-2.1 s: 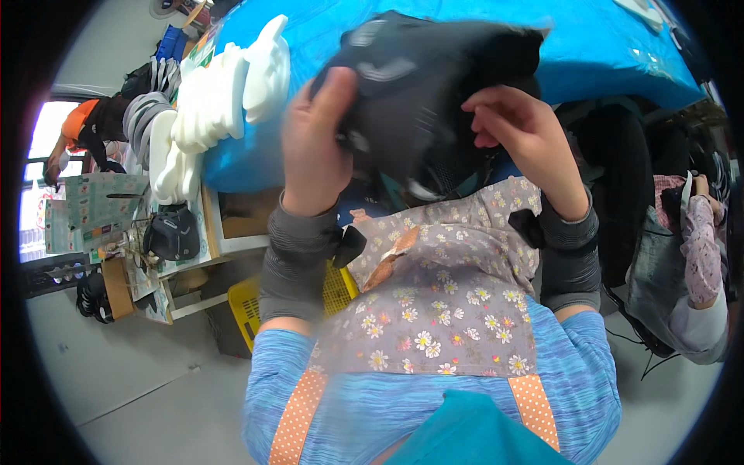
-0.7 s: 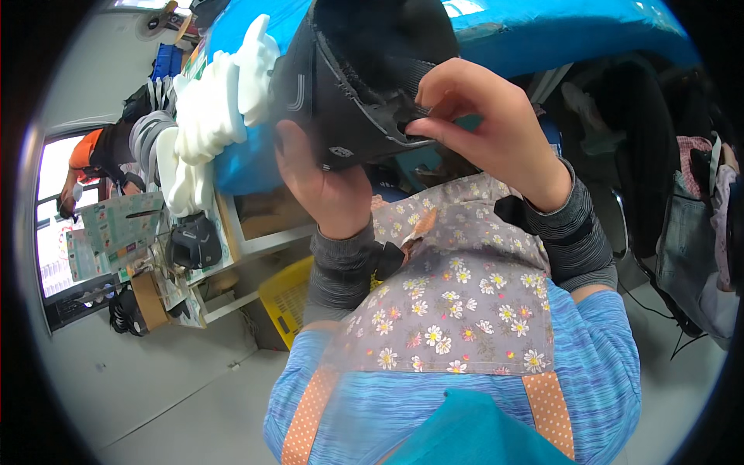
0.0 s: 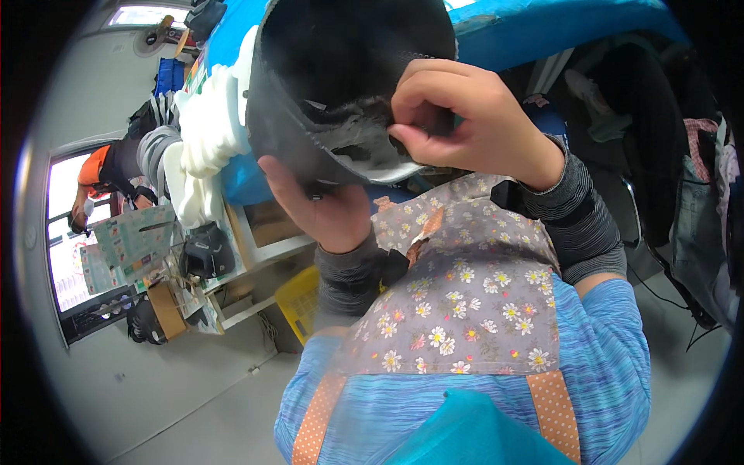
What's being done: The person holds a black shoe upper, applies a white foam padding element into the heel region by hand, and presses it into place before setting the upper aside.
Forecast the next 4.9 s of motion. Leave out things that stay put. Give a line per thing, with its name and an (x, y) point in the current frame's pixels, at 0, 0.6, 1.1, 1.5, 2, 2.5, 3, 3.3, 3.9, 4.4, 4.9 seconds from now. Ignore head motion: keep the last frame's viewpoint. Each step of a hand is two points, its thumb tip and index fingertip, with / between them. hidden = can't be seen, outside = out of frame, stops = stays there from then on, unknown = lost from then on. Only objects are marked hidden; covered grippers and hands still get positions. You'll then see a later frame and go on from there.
black shoe upper: (349, 87) (332, 104) (339, 111) (348, 110) (355, 110) (352, 118) (344, 123) (353, 121) (321, 170) (308, 207) (310, 201)
left hand: (254, 169)/(272, 119) (254, 170)/(272, 121) (252, 194)/(250, 146) (247, 177)/(275, 121) (259, 182)/(285, 127) (256, 189)/(280, 135) (251, 199)/(272, 144) (258, 190)/(288, 135) (274, 250)/(299, 196) (283, 242)/(290, 213) (294, 241)/(311, 218)
right hand: (400, 136)/(407, 121) (403, 139)/(403, 121) (417, 143)/(435, 133) (423, 152)/(421, 138) (406, 157)/(422, 143) (410, 155)/(417, 149) (390, 164)/(418, 152) (400, 177)/(413, 156) (329, 228)/(337, 215) (331, 234)/(324, 225) (333, 264)/(324, 253)

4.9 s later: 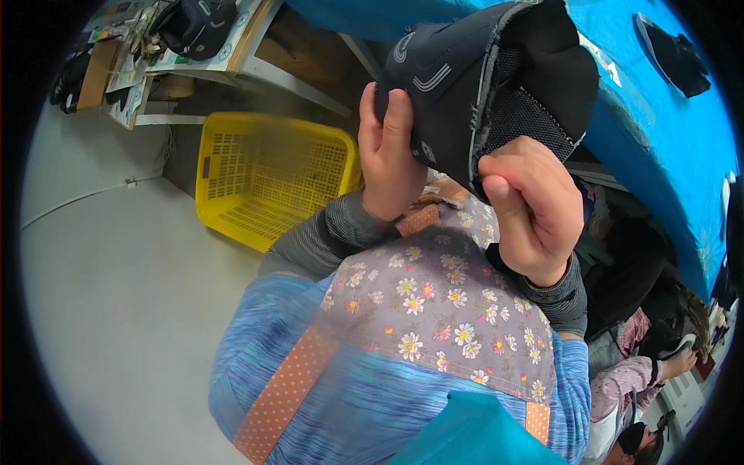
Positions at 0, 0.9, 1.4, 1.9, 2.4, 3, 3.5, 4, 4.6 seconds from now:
black shoe upper: (488, 93) (420, 172) (421, 206) (413, 197) (422, 175) (400, 170) (410, 172) (415, 91) (404, 34)
left hand: (380, 93)/(412, 89) (373, 185)/(371, 149) (365, 173)/(364, 159) (374, 154)/(358, 156) (365, 145)/(347, 153) (391, 149)/(374, 164) (428, 122)/(417, 110) (309, 73)/(357, 71) (213, 45)/(308, 42)
right hand: (468, 185)/(478, 166) (407, 209)/(387, 198) (387, 158)/(390, 148) (388, 153)/(389, 138) (360, 216)/(373, 215) (379, 217)/(400, 207) (398, 200)/(413, 190) (441, 172)/(419, 141) (445, 118)/(431, 73)

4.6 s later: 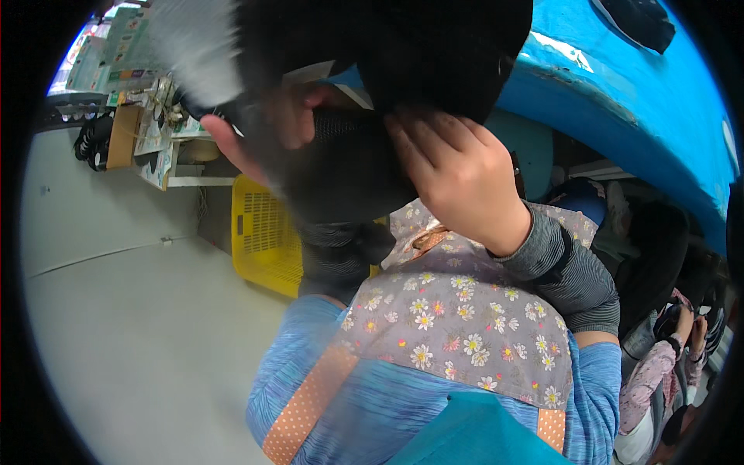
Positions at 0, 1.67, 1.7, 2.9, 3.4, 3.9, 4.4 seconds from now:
black shoe upper: (366, 93) (481, 64) (482, 63) (486, 100) (462, 88) (485, 78) (482, 91)
left hand: (231, 124)/(297, 116) (474, 98)/(459, 89) (474, 101)/(458, 92) (467, 110)/(455, 101) (472, 117)/(455, 114) (468, 134)/(461, 122) (446, 98)/(478, 105)
right hand: (420, 152)/(399, 117) (486, 119)/(479, 98) (486, 121)/(480, 99) (466, 169)/(470, 149) (487, 137)/(482, 116) (504, 134)/(499, 111) (503, 149)/(499, 131)

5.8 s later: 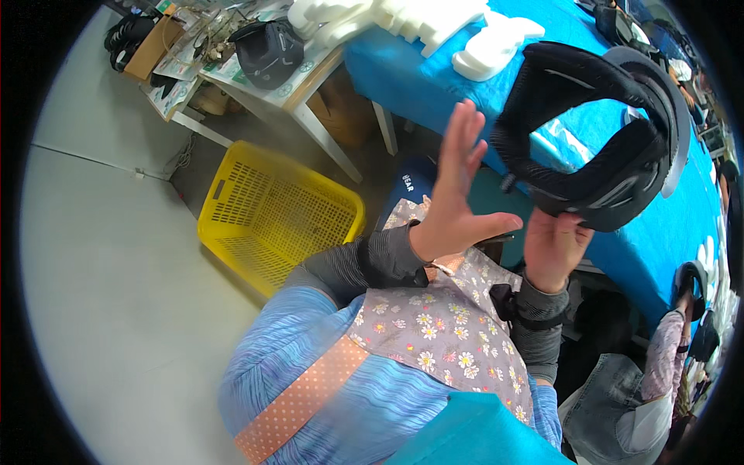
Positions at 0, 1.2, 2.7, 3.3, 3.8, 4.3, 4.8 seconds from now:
black shoe upper: (593, 137) (525, 175) (263, 33) (277, 43) (273, 41) (266, 37) (263, 37)
left hand: (511, 220)/(463, 119) (449, 192)/(429, 138) (259, 13)/outside (262, 38)/(224, 24) (266, 24)/(239, 22) (242, 28)/(235, 41) (484, 57)/(462, 34)
right hand: (565, 222)/(573, 189) (493, 193)/(492, 166) (483, 225)/(478, 229) (435, 234)/(435, 235) (452, 257)/(453, 254) (457, 265)/(453, 260) (456, 277)/(454, 272)

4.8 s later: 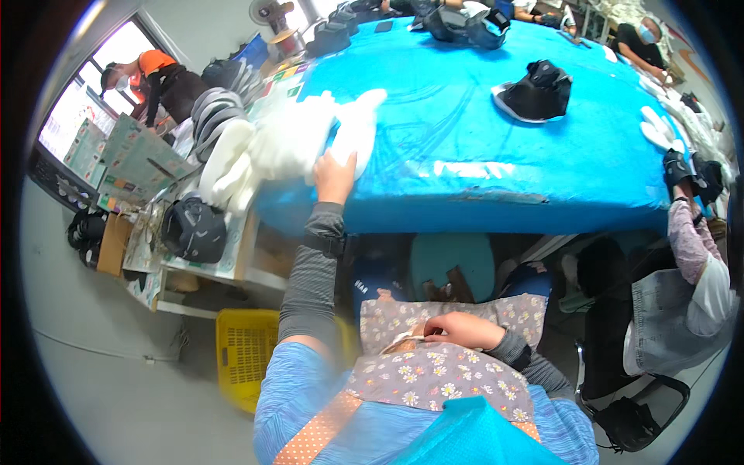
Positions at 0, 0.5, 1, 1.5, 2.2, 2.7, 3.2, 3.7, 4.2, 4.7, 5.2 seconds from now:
white foam padding piece: (357, 130) (369, 119) (373, 111) (374, 90) (437, 228) (436, 275) (450, 274) (506, 281) (563, 252) (582, 248) (540, 248)
black shoe upper: (534, 94) (534, 94) (534, 94) (534, 94) (534, 94) (534, 94) (534, 94) (534, 94) (534, 94) (532, 97) (476, 121)
left hand: (354, 155)/(330, 147) (362, 160)/(346, 150) (374, 161)/(358, 149) (386, 165)/(381, 142) (360, 205)/(348, 170) (424, 222)/(461, 213) (437, 230)/(476, 224) (518, 241)/(541, 242) (509, 115)/(499, 120) (486, 118)/(480, 118) (442, 99)/(434, 89)
right hand: (430, 339)/(429, 335) (437, 339)/(440, 335) (440, 337)/(443, 333) (471, 283)/(470, 278) (508, 252)/(511, 235) (479, 276)/(480, 250) (485, 266)/(490, 235) (524, 268)/(526, 231) (579, 272)/(586, 256) (588, 274)/(606, 263) (558, 269)/(573, 251)

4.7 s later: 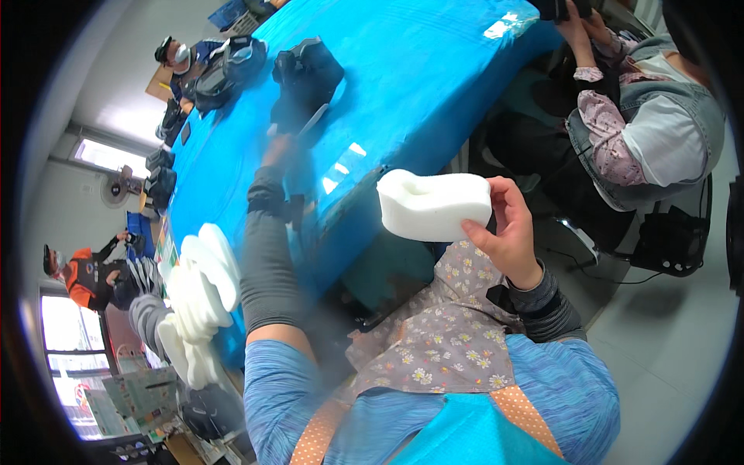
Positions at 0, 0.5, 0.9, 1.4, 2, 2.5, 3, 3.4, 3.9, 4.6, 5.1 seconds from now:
white foam padding piece: (432, 207) (393, 244) (397, 265) (393, 265) (310, 262) (228, 296) (279, 257) (276, 266) (276, 258) (271, 272) (274, 281)
black shoe upper: (305, 86) (266, 177) (257, 190) (260, 258) (276, 276) (295, 285) (298, 281) (297, 287) (296, 283) (298, 288) (294, 295)
left hand: (293, 141)/(289, 146) (235, 186)/(224, 184) (307, 166)/(291, 165) (255, 276)/(245, 277) (249, 280)/(242, 264) (266, 280)/(254, 273) (280, 282)/(246, 268) (283, 287)/(247, 267) (281, 286)/(247, 266) (276, 286)/(249, 267) (261, 284)/(255, 275)
right hand: (461, 226)/(476, 191) (425, 249)/(428, 215) (429, 269)/(428, 234) (422, 268)/(420, 236) (340, 269)/(328, 232) (244, 283)/(224, 261) (301, 246)/(278, 229) (297, 258)/(275, 240) (297, 252)/(276, 234) (289, 264)/(267, 248) (295, 270)/(273, 262)

